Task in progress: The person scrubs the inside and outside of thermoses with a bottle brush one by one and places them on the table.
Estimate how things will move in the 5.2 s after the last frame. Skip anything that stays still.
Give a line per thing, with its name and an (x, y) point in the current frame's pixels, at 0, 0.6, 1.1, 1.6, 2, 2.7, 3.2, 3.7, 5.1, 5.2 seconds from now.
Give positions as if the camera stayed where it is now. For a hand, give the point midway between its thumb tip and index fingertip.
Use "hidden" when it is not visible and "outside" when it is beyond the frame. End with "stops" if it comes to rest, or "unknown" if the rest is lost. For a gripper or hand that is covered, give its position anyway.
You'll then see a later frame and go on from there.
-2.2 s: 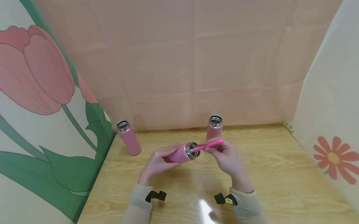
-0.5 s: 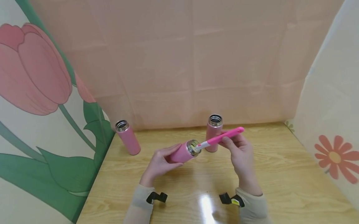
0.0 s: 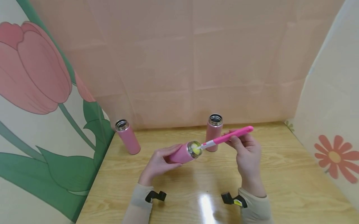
pink thermos: (183, 154) (180, 151) (182, 152) (183, 152) (183, 153) (183, 155) (180, 154) (179, 154) (176, 152) (175, 153)
pink-handled bottle brush with yellow sponge: (212, 142) (211, 142) (192, 147) (195, 148) (197, 147) (211, 143) (215, 141) (218, 139) (252, 133) (250, 134)
left hand: (188, 156) (186, 154) (187, 155) (188, 156) (189, 156) (188, 157) (186, 156) (185, 156) (181, 155) (180, 155)
right hand: (238, 132) (235, 133) (209, 143) (211, 143) (217, 139) (237, 132) (242, 131) (245, 128) (285, 127) (283, 125)

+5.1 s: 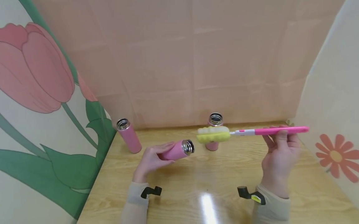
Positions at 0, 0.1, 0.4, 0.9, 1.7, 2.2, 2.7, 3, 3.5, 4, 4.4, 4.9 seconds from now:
pink-handled bottle brush with yellow sponge: (252, 132) (249, 133) (236, 139) (227, 137) (227, 131) (229, 131) (233, 132) (233, 133) (234, 135) (235, 138) stops
right hand: (284, 126) (283, 124) (266, 123) (256, 121) (258, 120) (262, 125) (266, 126) stops

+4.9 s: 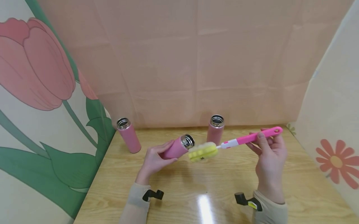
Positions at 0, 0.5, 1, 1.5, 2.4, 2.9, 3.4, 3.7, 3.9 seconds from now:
pink-handled bottle brush with yellow sponge: (235, 142) (234, 142) (234, 139) (235, 133) (226, 133) (224, 136) (218, 142) (217, 146) (217, 148)
left hand: (182, 151) (182, 151) (184, 152) (182, 146) (185, 140) (185, 140) (181, 137) stops
right hand: (267, 130) (267, 130) (268, 130) (267, 130) (253, 131) (250, 132) (244, 134) (241, 135) (240, 136)

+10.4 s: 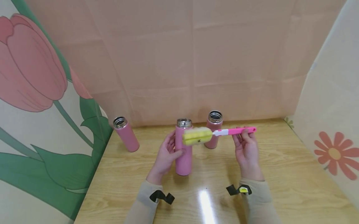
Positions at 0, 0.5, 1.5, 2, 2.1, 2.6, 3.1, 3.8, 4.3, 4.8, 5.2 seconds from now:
pink-handled bottle brush with yellow sponge: (223, 132) (221, 132) (220, 133) (217, 137) (216, 139) (213, 148) (212, 151) (219, 135) (220, 133) stops
left hand: (187, 140) (187, 138) (187, 138) (184, 137) (183, 136) (181, 134) (180, 134) (183, 136) (184, 136) (190, 139) (189, 139)
right hand: (252, 128) (249, 128) (246, 129) (242, 130) (240, 130) (235, 133) (232, 134) (246, 129) (247, 130) (250, 130) (250, 129)

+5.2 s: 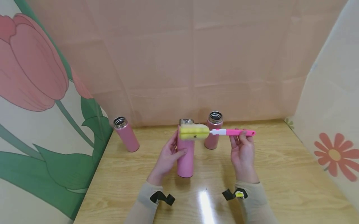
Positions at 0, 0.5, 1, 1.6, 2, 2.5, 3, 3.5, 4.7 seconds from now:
pink thermos: (186, 149) (187, 149) (184, 147) (180, 144) (179, 144) (183, 147) (185, 150) stops
pink-handled bottle brush with yellow sponge: (222, 132) (223, 132) (222, 133) (218, 145) (217, 150) (223, 141) (227, 134) (225, 134) (224, 132)
left hand: (189, 139) (189, 139) (185, 138) (181, 135) (181, 134) (183, 137) (186, 139) (190, 141) (187, 140)
right hand: (250, 130) (251, 130) (250, 129) (243, 131) (240, 133) (248, 130) (255, 130) (253, 130) (251, 130)

